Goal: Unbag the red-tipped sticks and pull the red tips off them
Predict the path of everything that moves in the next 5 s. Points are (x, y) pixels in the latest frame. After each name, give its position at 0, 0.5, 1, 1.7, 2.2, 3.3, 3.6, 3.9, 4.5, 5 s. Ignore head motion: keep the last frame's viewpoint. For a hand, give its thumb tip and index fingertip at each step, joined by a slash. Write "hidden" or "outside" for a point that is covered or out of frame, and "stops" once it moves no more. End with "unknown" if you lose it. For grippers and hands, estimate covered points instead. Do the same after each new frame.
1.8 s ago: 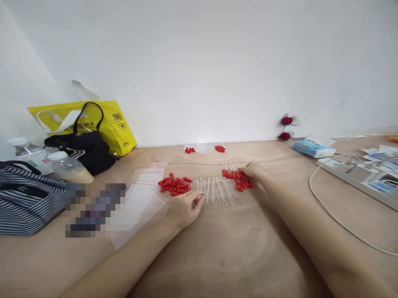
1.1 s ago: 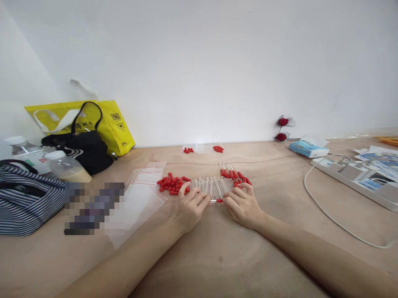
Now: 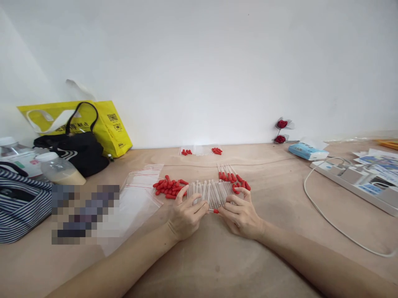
clear stick: (208, 210) (205, 197) (209, 182) (208, 186) hidden hidden hidden hidden hidden hidden
red rubber tip: (216, 211) (235, 187) (245, 188) (248, 180) hidden hidden hidden hidden hidden hidden
clear stick: hidden hidden hidden hidden (234, 170) (209, 206) (210, 208) (211, 209) (203, 183) (206, 178)
red rubber tip: hidden hidden hidden hidden (239, 176) (217, 206) (217, 208) (219, 209) (249, 177) (255, 181)
left hand: (207, 207)/(209, 209) (200, 197)/(203, 199) (211, 182)/(211, 187) (210, 184)/(207, 181) (200, 201)/(200, 200) (211, 205)/(210, 208) (210, 206)/(211, 209) (210, 207)/(211, 209) (202, 182)/(206, 181) (209, 183)/(209, 176)
right hand: (223, 211)/(221, 214) (238, 189)/(235, 189) (243, 194)/(245, 190) (246, 179)/(246, 182) (237, 177)/(242, 182) (223, 205)/(220, 206) (225, 207)/(223, 210) (227, 209)/(223, 211) (249, 180)/(247, 180) (250, 181)/(251, 185)

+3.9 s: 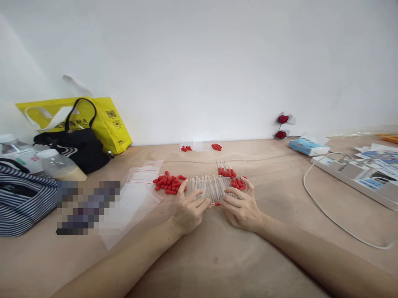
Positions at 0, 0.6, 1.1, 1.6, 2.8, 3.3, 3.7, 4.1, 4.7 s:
clear stick: (210, 204) (202, 179) (205, 174) (206, 175) hidden hidden hidden hidden hidden
red rubber tip: (218, 204) (248, 173) (254, 177) (253, 176) hidden hidden hidden hidden hidden
clear stick: hidden hidden hidden hidden (214, 199) (212, 200) (212, 202) (214, 202) (213, 175)
red rubber tip: hidden hidden hidden hidden (227, 198) (219, 201) (220, 202) (222, 203) (250, 174)
left hand: (208, 202)/(210, 204) (201, 178)/(204, 177) (208, 179)/(208, 172) (207, 177)/(206, 173) (207, 200)/(208, 188) (211, 200)/(214, 200) (212, 201)/(214, 200) (209, 199)/(213, 200) (215, 177)/(215, 180)
right hand: (225, 204)/(221, 206) (248, 175)/(246, 176) (249, 176)/(250, 181) (248, 175)/(249, 179) (228, 197)/(230, 199) (223, 201)/(219, 198) (227, 202)/(224, 203) (230, 203)/(229, 206) (251, 177)/(250, 177)

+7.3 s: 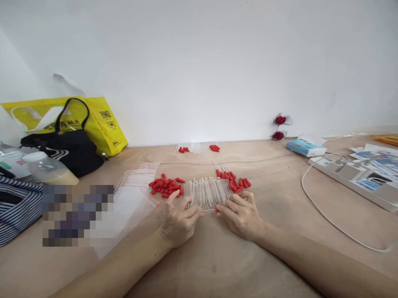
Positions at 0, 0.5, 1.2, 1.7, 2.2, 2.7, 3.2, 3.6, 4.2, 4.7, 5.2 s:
clear stick: (208, 210) (183, 188) (187, 189) hidden hidden hidden hidden hidden hidden hidden hidden
red rubber tip: (218, 209) (237, 180) (242, 174) hidden hidden hidden hidden hidden hidden hidden hidden
clear stick: hidden hidden hidden hidden (232, 167) (209, 201) (207, 204) (208, 206) (191, 186) (206, 180) (208, 183)
red rubber tip: hidden hidden hidden hidden (236, 172) (219, 200) (214, 204) (215, 206) (236, 179) (243, 177) (255, 178)
left hand: (198, 209)/(197, 212) (182, 184)/(185, 187) (189, 187)/(189, 184) (201, 202)/(204, 202) (201, 203)/(203, 205) (201, 201)/(210, 198) (204, 203)/(205, 205) (204, 204)/(206, 206) (192, 185)/(196, 187) (210, 183)/(210, 186) (211, 184)/(210, 184)
right hand: (221, 209)/(222, 208) (239, 181)/(237, 178) (240, 172)/(242, 177) (230, 172)/(235, 176) (233, 168)/(237, 176) (220, 201)/(221, 202) (217, 204)/(216, 204) (220, 208)/(218, 209) (236, 183)/(235, 184) (244, 180)/(244, 181) (248, 179)/(251, 184)

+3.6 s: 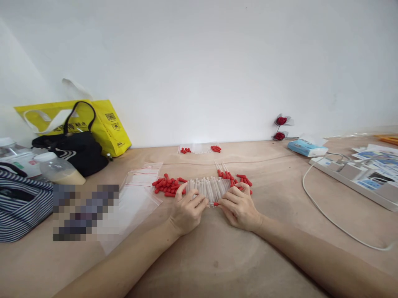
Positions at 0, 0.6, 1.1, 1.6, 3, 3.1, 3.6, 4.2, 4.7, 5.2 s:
clear stick: (210, 204) (193, 185) (208, 179) (210, 182) hidden hidden hidden hidden hidden hidden
red rubber tip: (216, 204) (237, 178) (244, 176) (257, 177) hidden hidden hidden hidden hidden hidden
clear stick: hidden hidden hidden hidden (211, 194) (210, 199) (206, 204) (207, 209) (207, 212) (197, 204)
red rubber tip: hidden hidden hidden hidden (227, 195) (224, 200) (214, 205) (214, 209) (216, 212) (230, 202)
left hand: (206, 202)/(207, 204) (194, 183)/(198, 186) (211, 182)/(212, 185) (213, 183)/(212, 183) (198, 196)/(197, 186) (201, 197)/(202, 186) (206, 203)/(209, 203) (207, 208)/(209, 209) (206, 210)/(209, 211) (197, 204)/(203, 205)
right hand: (222, 206)/(220, 207) (237, 182)/(236, 183) (245, 179)/(245, 180) (249, 179)/(252, 184) (228, 194)/(230, 196) (226, 200)/(228, 203) (217, 204)/(215, 204) (220, 211)/(219, 212) (223, 213)/(221, 215) (229, 204)/(229, 207)

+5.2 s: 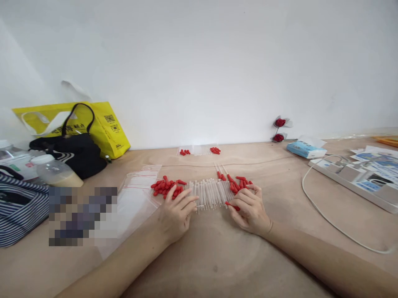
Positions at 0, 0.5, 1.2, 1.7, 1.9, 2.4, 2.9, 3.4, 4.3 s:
clear stick: (197, 206) (187, 188) (196, 186) hidden hidden hidden hidden hidden hidden
red rubber tip: (230, 204) (238, 170) (239, 173) hidden hidden hidden hidden hidden hidden
clear stick: (225, 170) (225, 170) (225, 170) (225, 170) (224, 170) (214, 202) (213, 209) (213, 211) (219, 175)
red rubber tip: (229, 178) (229, 178) (229, 178) (230, 177) (228, 177) (229, 203) (220, 209) (221, 211) (249, 166)
left hand: (196, 207)/(202, 207) (185, 185)/(188, 187) (196, 185)/(197, 181) (196, 194)/(198, 191) (193, 199)/(195, 196) (203, 204)/(206, 191) (212, 209)/(217, 206) (210, 209)/(216, 208) (224, 179)/(224, 180)
right hand: (229, 207)/(228, 209) (235, 172)/(236, 175) (237, 174)/(236, 176) (227, 173)/(232, 177) (224, 172)/(230, 176) (226, 202)/(228, 202) (219, 209)/(221, 206) (222, 210)/(228, 213) (242, 165)/(243, 172)

